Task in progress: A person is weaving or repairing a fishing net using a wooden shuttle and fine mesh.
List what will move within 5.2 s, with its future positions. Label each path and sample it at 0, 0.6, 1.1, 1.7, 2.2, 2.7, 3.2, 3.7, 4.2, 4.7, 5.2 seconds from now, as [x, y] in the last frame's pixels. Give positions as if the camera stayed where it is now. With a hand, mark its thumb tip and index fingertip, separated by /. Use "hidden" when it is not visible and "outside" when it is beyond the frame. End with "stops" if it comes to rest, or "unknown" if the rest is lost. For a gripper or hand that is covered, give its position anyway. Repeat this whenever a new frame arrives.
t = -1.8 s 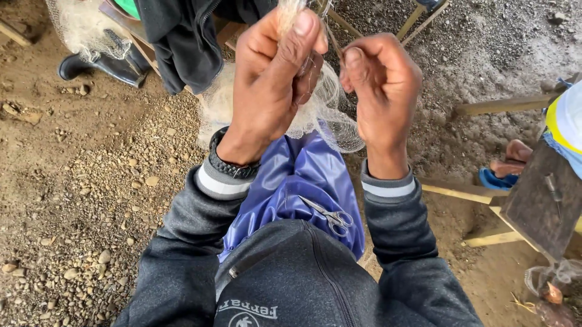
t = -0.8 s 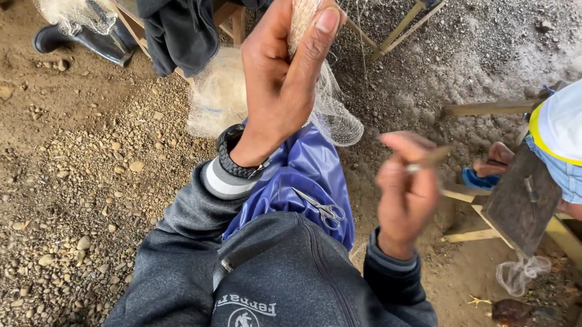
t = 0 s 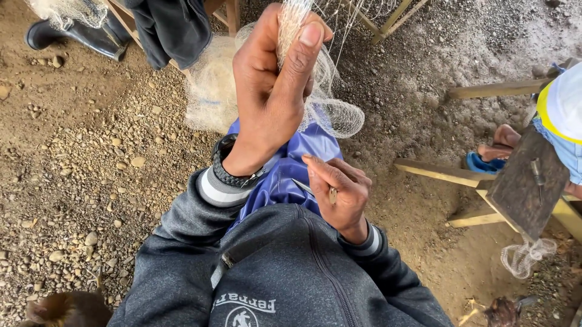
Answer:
wooden netting shuttle: [333, 194] [332, 195] [347, 195] [249, 251] outside outside [575, 134] [466, 121] [347, 192] [408, 58] [398, 82]
white mesh fishing net: [316, 82] [320, 82] [316, 87] [329, 85] [320, 90] [328, 97] [317, 92] [307, 78] [306, 83] [303, 91] [305, 101]
left hand: [313, 30]/[323, 43] [318, 30]/[330, 38] [333, 38]/[331, 20] [358, 32]/[351, 10] [330, 9]/[341, 5] [340, 15]/[348, 6] [361, 5]/outside outside [304, 19]/[308, 12] [303, 8]/outside [332, 33]/[341, 32]
right hand: [310, 164]/[306, 156] [308, 165]/[307, 157] [322, 163]/[322, 155] [268, 231]/[255, 169] [388, 3]/outside [355, 14]/outside outside [434, 107]/[436, 83] [336, 163]/[326, 151] [388, 52]/[359, 18] [339, 57]/[343, 54]

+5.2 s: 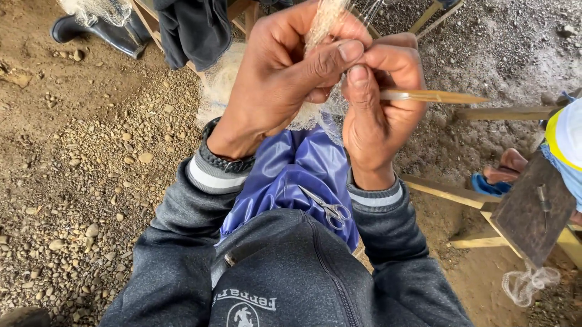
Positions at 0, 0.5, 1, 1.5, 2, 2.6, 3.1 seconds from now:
wooden netting shuttle: [414, 95] [411, 119] [430, 112] [448, 115] [386, 54] [472, 87] hidden
white mesh fishing net: [323, 107] [335, 110] [343, 110] [342, 106] [337, 108] [328, 95] [314, 96]
left hand: [355, 45]/[362, 45] [370, 49]/[361, 57] [371, 51]/[365, 57] [365, 54]/[358, 56] [347, 43]/[353, 46] [340, 19]/[349, 26] [333, 38]/[328, 25]
right hand: [358, 68]/[362, 66] [371, 78]/[368, 70] [378, 69]/[375, 65] [411, 69]/[402, 78] [410, 39]/[394, 35] [529, 100]/[485, 74] [550, 122]/[536, 122]

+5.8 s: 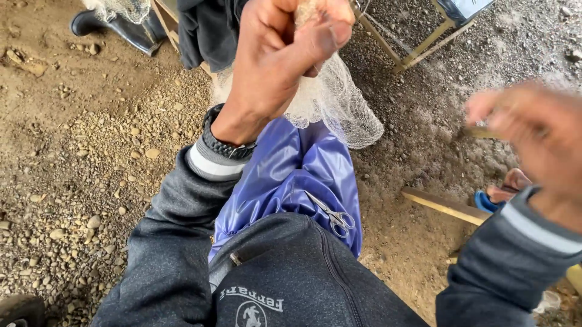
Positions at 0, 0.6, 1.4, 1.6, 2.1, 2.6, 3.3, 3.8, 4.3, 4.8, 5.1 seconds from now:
wooden netting shuttle: [496, 132] [386, 61] [397, 29] [378, 38] [568, 119] [459, 184] [385, 55] [456, 26] [564, 206] [462, 170] [442, 176]
white mesh fishing net: [323, 95] [342, 91] [343, 102] [348, 101] [348, 107] [357, 113] [364, 98] [366, 110] [357, 111] [364, 108] [363, 99]
left hand: [348, 23]/[344, 30] [340, 1]/[344, 24] [359, 25]/[357, 27] [357, 27]/[365, 20] [372, 48]/[390, 43] [392, 75]/[385, 67] [384, 41]/[380, 45] [413, 61]/[405, 57] [391, 55]/[386, 57] [375, 47]/[396, 46] [374, 36]/[384, 22]
right hand: [478, 143]/[457, 142] [404, 64]/[391, 63] [398, 39]/[405, 16] [364, 45]/[364, 17] [539, 140]/[514, 102] [423, 154]/[417, 151] [392, 56]/[378, 56] [483, 41]/[545, 19] outside [448, 174]/[438, 156] [435, 166]/[417, 156]

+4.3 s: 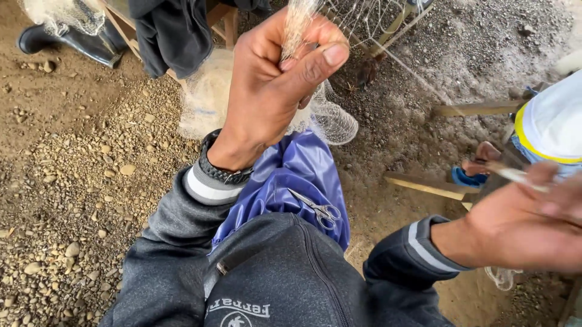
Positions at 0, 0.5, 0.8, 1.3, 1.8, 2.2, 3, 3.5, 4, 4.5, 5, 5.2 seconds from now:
wooden netting shuttle: [523, 179] [429, 155] [411, 162] [369, 86] [443, 103] [428, 163] [351, 189] [324, 228] [446, 34] [392, 35] [519, 171] [555, 149]
white mesh fishing net: [316, 107] [326, 104] [322, 95] [328, 91] [329, 95] [329, 97] [325, 104] [335, 101] [334, 101] [336, 116] [329, 104] [323, 103]
left hand: [342, 49]/[338, 52] [327, 42]/[349, 39] [324, 31]/[333, 16] [335, 14]/[338, 46] [349, 27]/[354, 29] [341, 27]/[352, 33] [341, 64]/[345, 57] [360, 63]/[357, 43] [347, 35]/[352, 30] [361, 51]/[364, 48] [365, 32]/[367, 18] [356, 42]/[357, 23]
right hand: outside [417, 160]/[406, 143] [404, 153]/[386, 145] [381, 70]/[361, 69] [447, 113]/[423, 83] [414, 162]/[405, 144] [334, 167]/[333, 159] [327, 258]/[300, 177] [461, 31]/[462, 13] [394, 76]/[415, 23] outside/[564, 242] [580, 161]/[544, 127]

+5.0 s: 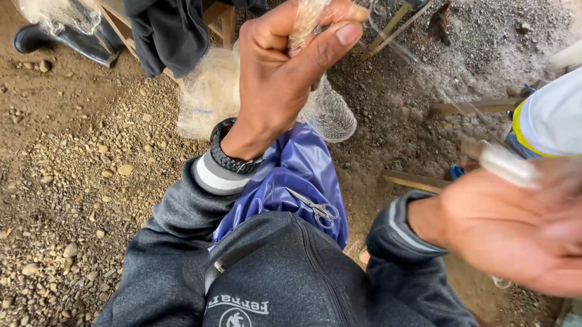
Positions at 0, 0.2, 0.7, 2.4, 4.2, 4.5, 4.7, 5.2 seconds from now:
wooden netting shuttle: [514, 168] [548, 146] [396, 192] hidden hidden hidden [410, 171] [366, 56]
white mesh fishing net: [320, 104] [315, 104] [308, 109] [303, 99] [313, 98] [285, 95] [285, 99] [310, 94]
left hand: [354, 31]/[357, 17] [345, 41]/[347, 22] [331, 59]/[328, 53] [317, 33]/[308, 24] [324, 33]/[309, 53] [283, 33]/[284, 20] [299, 47]/[296, 39] [292, 40]/[301, 51]
right hand: outside/[559, 239] [573, 158]/[537, 124] [366, 156]/[360, 147] [405, 128]/[391, 130] unknown

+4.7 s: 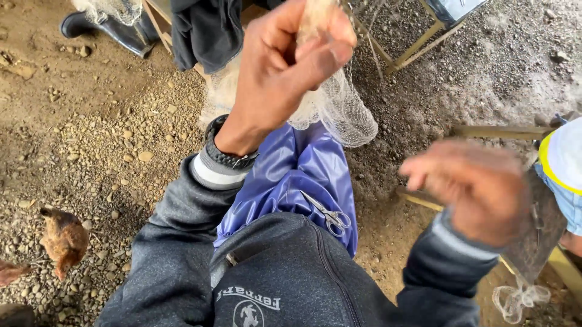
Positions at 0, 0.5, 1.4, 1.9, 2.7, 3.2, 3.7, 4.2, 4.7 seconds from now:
wooden netting shuttle: [441, 184] [409, 66] [519, 211] [481, 210] [487, 150] [433, 47] [547, 219] [433, 187] [406, 87]
white mesh fishing net: [329, 98] [355, 96] [357, 114] [350, 116] [359, 107] [362, 115] [358, 115] [361, 108] [368, 104]
left hand: [351, 49]/[349, 41] [347, 41]/[352, 53] [379, 74]/[393, 57] [382, 77]/[377, 66] [387, 65]/[382, 66] [398, 72]/[389, 75] [402, 67]/[396, 68] [389, 63]/[391, 60] [389, 37]/[394, 67]
right hand: [424, 178]/[407, 172] [419, 72]/[406, 64] outside/[565, 237] [433, 172]/[426, 172] [438, 132]/[425, 123] [444, 70]/[451, 54] outside [432, 181]/[409, 175] [414, 93]/[402, 91]

